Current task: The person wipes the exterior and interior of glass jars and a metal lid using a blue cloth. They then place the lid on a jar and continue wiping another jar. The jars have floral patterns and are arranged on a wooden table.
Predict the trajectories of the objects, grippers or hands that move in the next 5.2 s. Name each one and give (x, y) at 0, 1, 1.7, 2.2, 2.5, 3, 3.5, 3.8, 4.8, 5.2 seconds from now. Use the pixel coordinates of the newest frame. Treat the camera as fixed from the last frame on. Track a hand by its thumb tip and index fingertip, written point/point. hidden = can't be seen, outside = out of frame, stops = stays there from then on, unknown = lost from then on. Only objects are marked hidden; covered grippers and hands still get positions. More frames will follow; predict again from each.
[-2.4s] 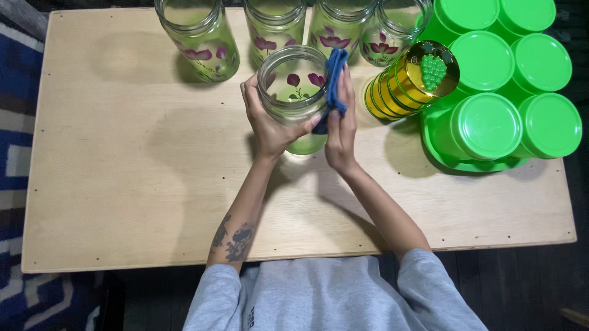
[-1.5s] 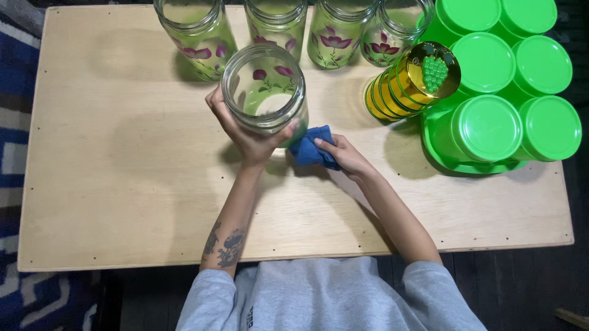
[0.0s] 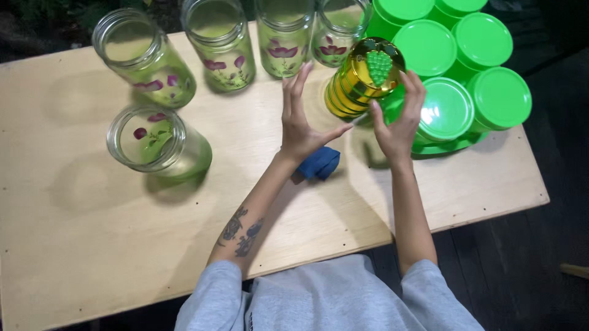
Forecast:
blue cloth: (319, 164) (319, 164) (312, 154) (324, 98) (291, 89) (280, 113) (272, 115) (305, 83) (278, 98) (287, 82)
gold lid with green grape ornament: (377, 65) (320, 77) (252, 89) (285, 88) (283, 94) (291, 92) (279, 91) (279, 101) (279, 100) (270, 102)
left hand: (351, 125)/(305, 68) (291, 86)/(268, 61) (238, 102)/(231, 90) (281, 98)/(274, 87) (249, 97)/(269, 85) (249, 97)/(270, 86) (240, 96)/(259, 90) (245, 101)/(258, 92) (249, 101)/(276, 109) (256, 115)/(276, 93)
right hand: (372, 101)/(403, 71) (310, 113)/(356, 80) (315, 150)/(332, 141) (319, 102)/(330, 91) (286, 122)/(277, 100) (282, 127)/(269, 114) (274, 135)/(261, 119) (306, 94)/(302, 76) (281, 118)/(269, 108) (289, 100)/(283, 87)

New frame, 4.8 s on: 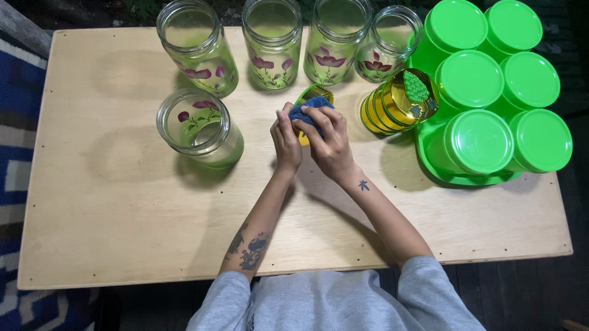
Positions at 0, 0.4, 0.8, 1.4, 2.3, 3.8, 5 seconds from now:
blue cloth: (310, 110) (321, 96) (327, 94) (336, 105) (320, 93) (331, 97) (301, 128)
gold lid with green grape ornament: (311, 112) (307, 115) (312, 110) (298, 97) (309, 112) (296, 108) (301, 106)
left hand: (278, 110)/(303, 119) (287, 125)/(306, 105) (273, 118)/(306, 102) (256, 99)/(279, 84) (277, 112)/(292, 98) (269, 106)/(282, 98) (256, 107)/(286, 95)
right hand: (308, 129)/(298, 119) (319, 112)/(314, 99) (321, 98)/(321, 81) (333, 108)/(331, 93) (314, 97)/(314, 75) (325, 109)/(321, 86) (299, 139)/(287, 129)

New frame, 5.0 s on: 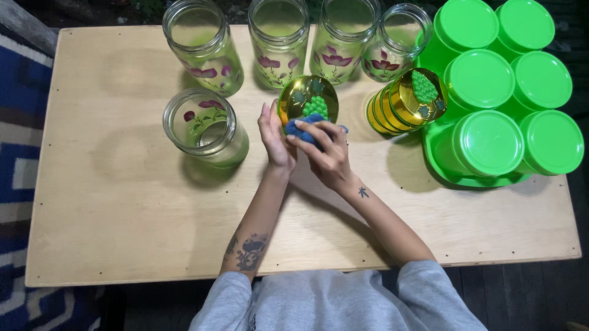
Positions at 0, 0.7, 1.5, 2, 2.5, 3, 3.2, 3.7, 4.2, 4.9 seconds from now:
blue cloth: (307, 129) (315, 129) (348, 103) (343, 112) (340, 119) (346, 97) (336, 128) (316, 102) (342, 123) (316, 136)
gold lid with green grape ornament: (307, 106) (295, 99) (309, 111) (305, 107) (297, 102) (310, 115) (303, 107) (317, 114) (309, 104) (303, 105)
left hand: (262, 107)/(292, 95) (246, 105)/(274, 88) (267, 110)/(289, 94) (267, 106)/(284, 88) (258, 106)/(275, 86) (276, 113)/(294, 99) (264, 107)/(281, 91) (279, 110)/(302, 98) (257, 103)/(285, 83) (254, 111)/(279, 91)
right hand: (305, 140)/(293, 130) (309, 138)/(307, 128) (337, 108)/(337, 98) (333, 120)/(330, 109) (331, 122)/(331, 111) (337, 104)/(339, 92) (325, 132)/(329, 121) (310, 115)/(308, 101) (334, 129)/(333, 121) (309, 143)/(306, 134)

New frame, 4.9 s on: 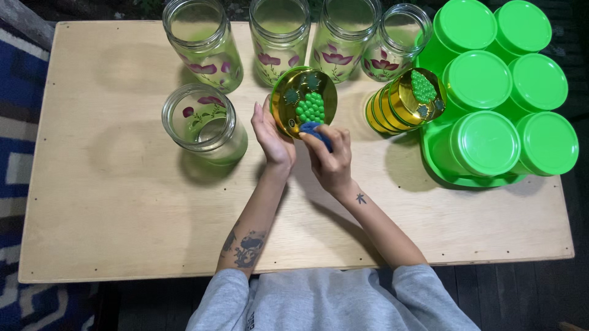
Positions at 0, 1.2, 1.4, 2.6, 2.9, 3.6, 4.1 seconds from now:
blue cloth: (316, 134) (313, 107) (310, 111) (343, 113) (340, 111) (337, 100) (325, 116)
gold lid with green grape ornament: (304, 103) (313, 109) (313, 109) (309, 121) (305, 112) (314, 118) (297, 101)
left hand: (254, 108)/(279, 89) (298, 122)/(298, 124) (299, 123)/(299, 125) (276, 108)/(290, 118) (272, 104)/(285, 97) (302, 100)/(309, 100) (261, 99)/(274, 88)
right hand: (308, 141)/(306, 132) (315, 120)/(311, 111) (312, 124)/(309, 115) (343, 97)/(338, 95) (331, 104)/(338, 91) (331, 98)/(331, 81) (321, 119)/(325, 98)

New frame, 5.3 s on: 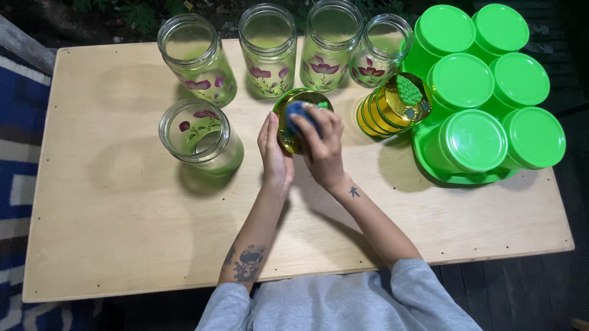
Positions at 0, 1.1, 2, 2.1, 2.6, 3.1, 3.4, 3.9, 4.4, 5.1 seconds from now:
blue cloth: (301, 117) (324, 108) (335, 117) (339, 110) (338, 105) (316, 105) (305, 120) (320, 101) (309, 139) (309, 135)
gold lid with green grape ornament: (303, 120) (291, 119) (299, 121) (301, 119) (311, 122) (311, 125) (313, 121) (312, 127) (310, 120) (308, 119)
left hand: (269, 115)/(282, 108) (253, 113)/(268, 106) (263, 115)/(273, 103) (268, 115)/(265, 91) (329, 157)/(290, 97) (328, 154)/(292, 101) (317, 142)/(290, 100) (329, 155)/(292, 103) (320, 140)/(283, 98) (323, 147)/(278, 104)
right hand: (302, 133)/(296, 115) (324, 123)/(318, 105) (328, 111)/(331, 96) (333, 108)/(334, 94) (335, 111)/(336, 93) (316, 121)/(309, 98) (297, 141)/(293, 122) (321, 105)/(317, 89) (305, 152)/(298, 137) (305, 150)/(297, 136)

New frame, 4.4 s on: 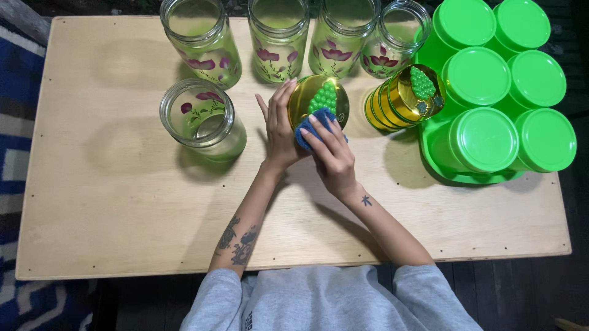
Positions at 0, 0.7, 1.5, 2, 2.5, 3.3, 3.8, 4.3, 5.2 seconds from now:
blue cloth: (317, 129) (317, 125) (365, 114) (323, 130) (304, 119) (320, 132) (308, 122) (326, 105) (327, 100)
gold lid with green grape ornament: (318, 109) (317, 108) (324, 102) (309, 114) (314, 122) (333, 100) (325, 119) (321, 123) (331, 120)
left hand: (328, 130)/(292, 84) (330, 138)/(287, 90) (336, 157)/(284, 86) (283, 108)/(299, 81) (277, 105)/(308, 97) (319, 161)/(293, 86) (331, 153)/(303, 93) (327, 158)/(304, 93) (344, 156)/(315, 89)
right hand: (312, 142)/(305, 126) (312, 140)/(304, 125) (359, 108)/(366, 90) (320, 135)/(325, 104) (304, 134)/(299, 114) (318, 142)/(316, 120) (317, 146)/(302, 127) (326, 127)/(319, 113) (329, 119)/(330, 93)

